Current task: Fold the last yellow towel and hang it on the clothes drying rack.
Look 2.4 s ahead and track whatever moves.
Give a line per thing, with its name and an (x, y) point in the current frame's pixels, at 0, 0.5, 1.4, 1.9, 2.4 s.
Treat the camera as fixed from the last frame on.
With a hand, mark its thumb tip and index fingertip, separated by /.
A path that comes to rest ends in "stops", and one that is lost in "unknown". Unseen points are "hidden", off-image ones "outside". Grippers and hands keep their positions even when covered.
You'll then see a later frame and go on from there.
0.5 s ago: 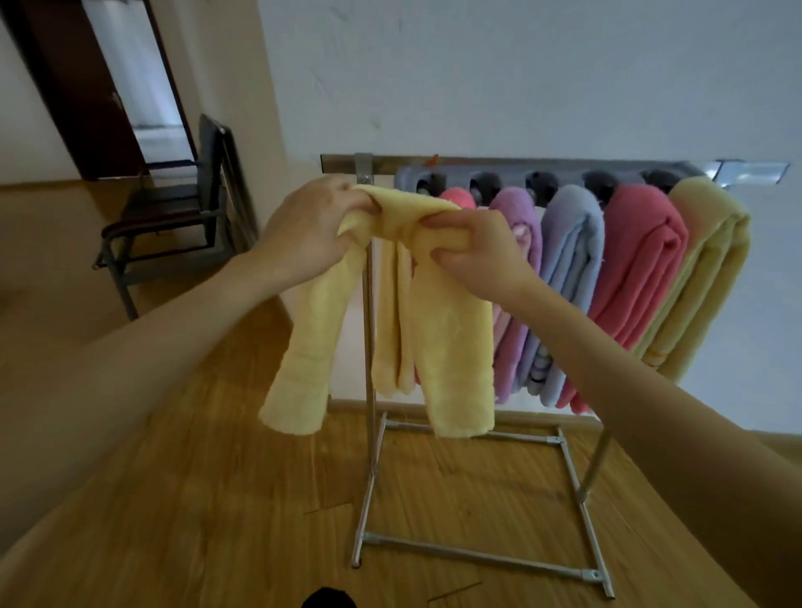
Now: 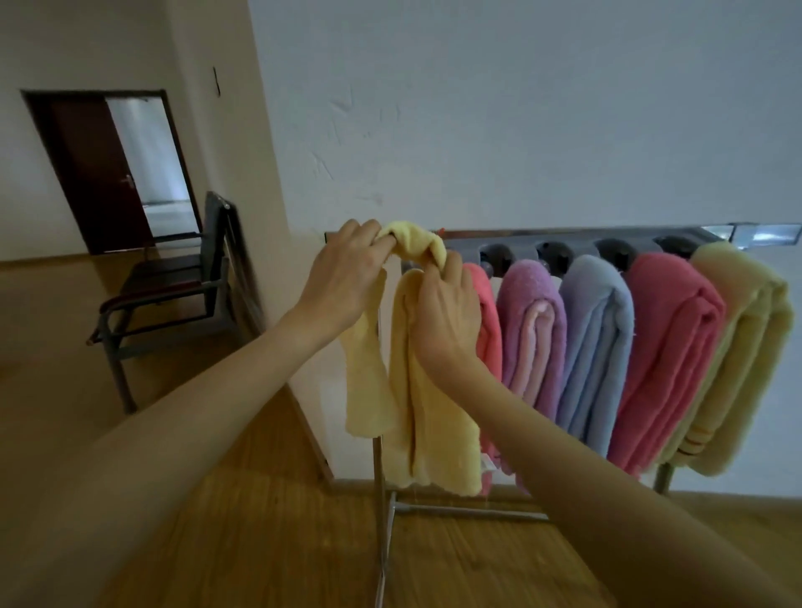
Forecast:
folded pale yellow towel: (420, 248) (414, 284) (445, 339) (421, 336) (419, 339)
left hand: (364, 257)/(385, 247) (372, 324)/(390, 301) (441, 398)/(398, 368) (359, 380)/(350, 379) (390, 411)/(383, 402)
right hand: (427, 281)/(429, 268) (441, 338)/(431, 307) (475, 400)/(484, 395) (419, 432)/(425, 415) (425, 434)/(421, 394)

